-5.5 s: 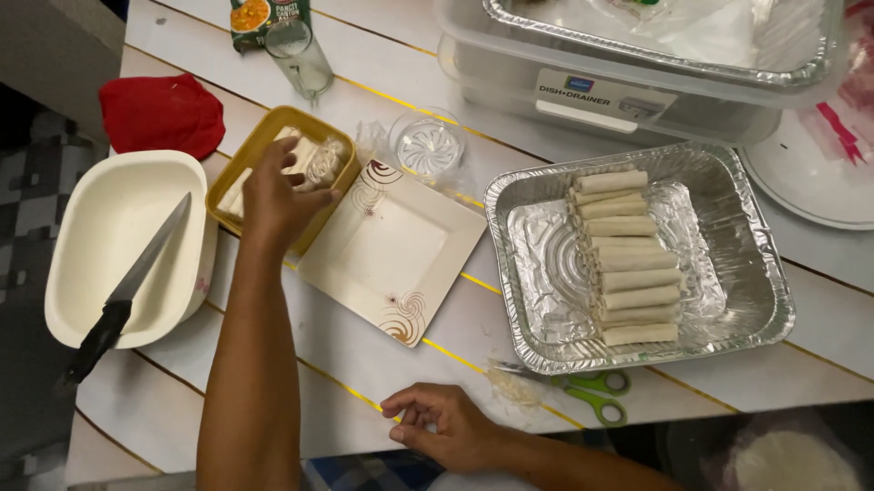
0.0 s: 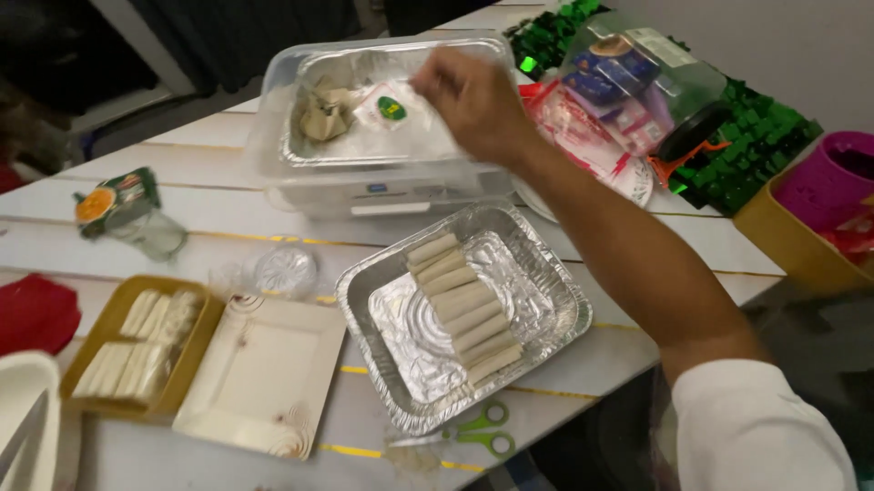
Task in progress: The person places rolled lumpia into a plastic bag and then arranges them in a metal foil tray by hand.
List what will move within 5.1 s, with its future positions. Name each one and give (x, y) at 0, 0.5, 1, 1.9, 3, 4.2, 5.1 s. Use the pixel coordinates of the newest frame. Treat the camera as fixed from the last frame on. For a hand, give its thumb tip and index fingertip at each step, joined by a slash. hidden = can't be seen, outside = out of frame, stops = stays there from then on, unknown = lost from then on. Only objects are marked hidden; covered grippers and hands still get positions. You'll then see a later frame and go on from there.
small clear plastic bag: (434, 116) outside outside outside outside outside outside
right hand: (412, 82)/(425, 97) outside (308, 487)/(312, 468) outside outside outside outside

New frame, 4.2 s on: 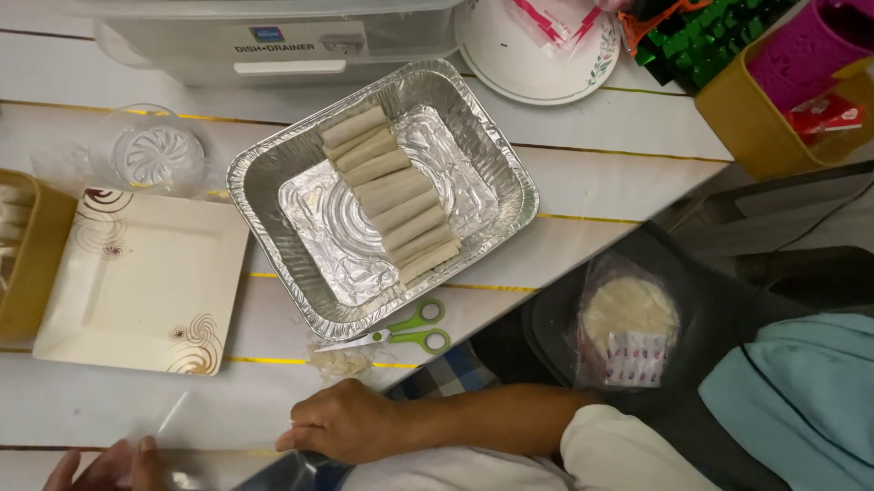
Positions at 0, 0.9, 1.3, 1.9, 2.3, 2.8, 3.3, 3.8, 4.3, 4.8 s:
small clear plastic bag: (216, 439) (217, 419) (200, 430) outside outside outside (139, 486) (220, 464) (225, 458) (203, 480)
right hand: (283, 447)/(325, 431) (252, 426)/(276, 432) (252, 399)/(237, 405) outside/(146, 489) outside/(180, 487) (241, 487)/outside (222, 442)/(233, 448) (229, 447)/(237, 446) (236, 437)/(260, 435) (217, 451)/(268, 443)

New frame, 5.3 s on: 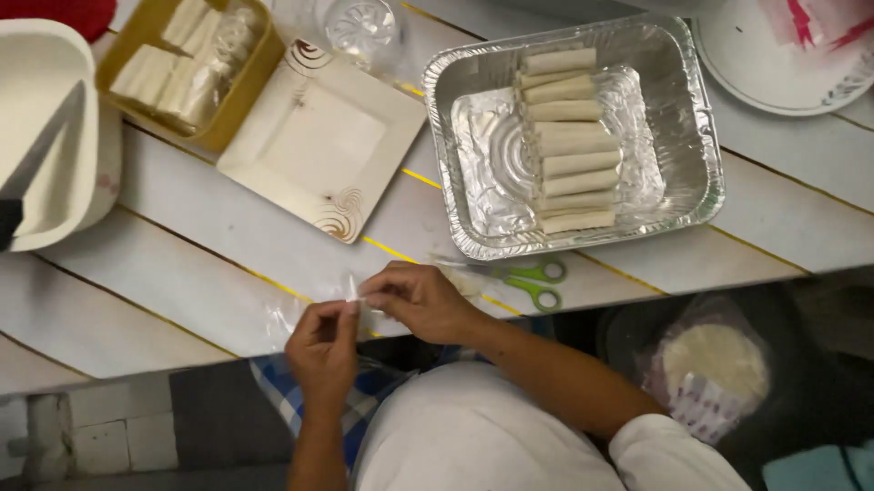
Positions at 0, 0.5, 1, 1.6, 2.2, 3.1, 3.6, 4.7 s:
small clear plastic bag: (328, 311) (341, 309) (352, 297) (360, 302) (359, 304) (357, 312) (359, 308) (341, 305)
left hand: (348, 304)/(349, 307) (356, 304)/(342, 290) (358, 296)/(355, 291) (362, 294)/(349, 283) (365, 303)/(354, 285) (365, 308)/(353, 291) (369, 301)/(360, 283) (332, 286)/(319, 311)
right hand: (367, 295)/(360, 293) (368, 290)/(371, 295) (373, 280)/(389, 293) (374, 284)/(384, 295) (366, 290)/(394, 299) (360, 283)/(377, 301) (369, 284)/(385, 294) (368, 292)/(380, 302)

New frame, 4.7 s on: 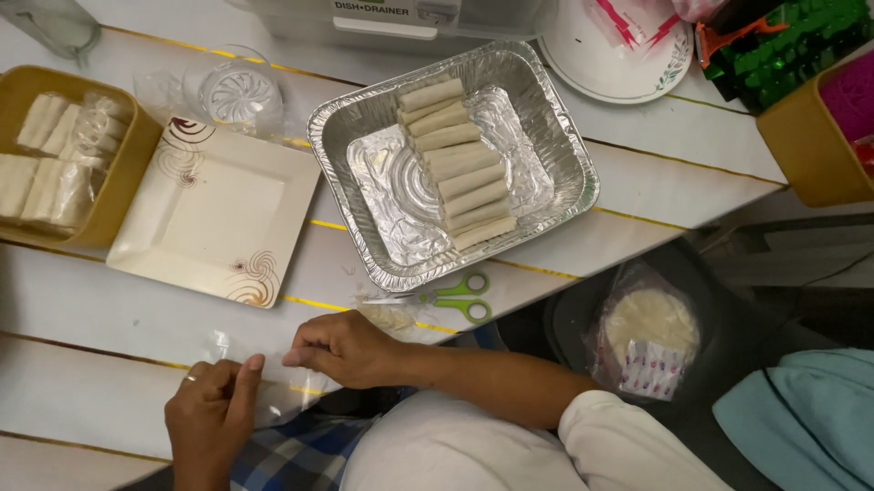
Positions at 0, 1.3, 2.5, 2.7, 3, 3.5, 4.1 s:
small clear plastic bag: (266, 378) (218, 381) (258, 400) (269, 412) (270, 416) (262, 408) (268, 391)
left hand: (255, 360)/(247, 389) (259, 363)/(258, 366) (251, 384)/(261, 407) (253, 386)/(263, 403) (261, 401)/(262, 412) (231, 388)/(259, 416) (228, 377)/(242, 383)
right hand: (287, 358)/(304, 364) (283, 358)/(283, 362) (266, 384)/(284, 387) (267, 385)/(259, 380) (256, 379)/(296, 392) (259, 378)/(277, 386) (282, 380)/(272, 356)

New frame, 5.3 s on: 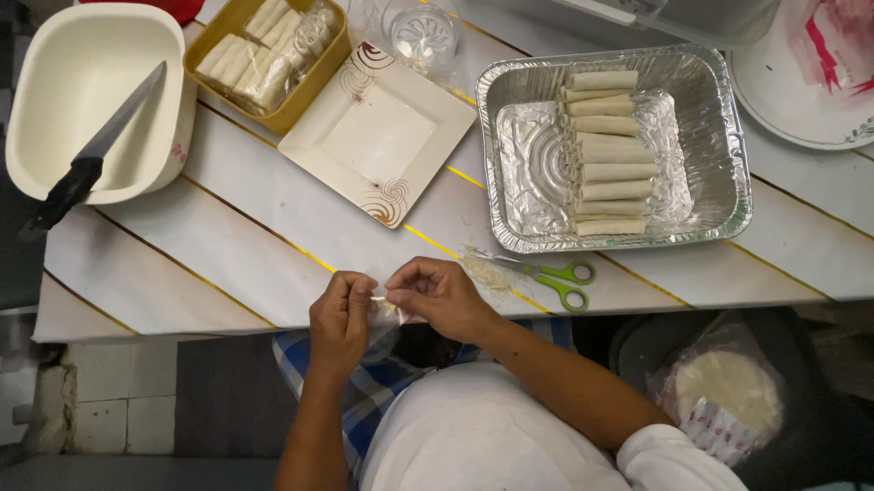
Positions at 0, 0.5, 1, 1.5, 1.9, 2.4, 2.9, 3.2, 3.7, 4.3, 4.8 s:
left hand: (359, 277)/(371, 290) (374, 284)/(377, 317) (375, 280)/(381, 310) (367, 275)/(374, 313) (363, 276)/(372, 298) (369, 279)/(379, 302) (378, 279)/(375, 318) (376, 278)/(355, 273) (391, 300)/(388, 290) (370, 297)/(374, 297) (361, 293)/(365, 295)
right hand: (388, 297)/(390, 287) (387, 295)/(395, 298) (391, 293)/(405, 298) (398, 282)/(387, 285) (396, 290)/(387, 279) (399, 287)/(390, 277) (393, 299)/(392, 296) (390, 292)/(398, 297) (392, 296)/(394, 300) (390, 303)/(385, 301) (392, 296)/(392, 297)

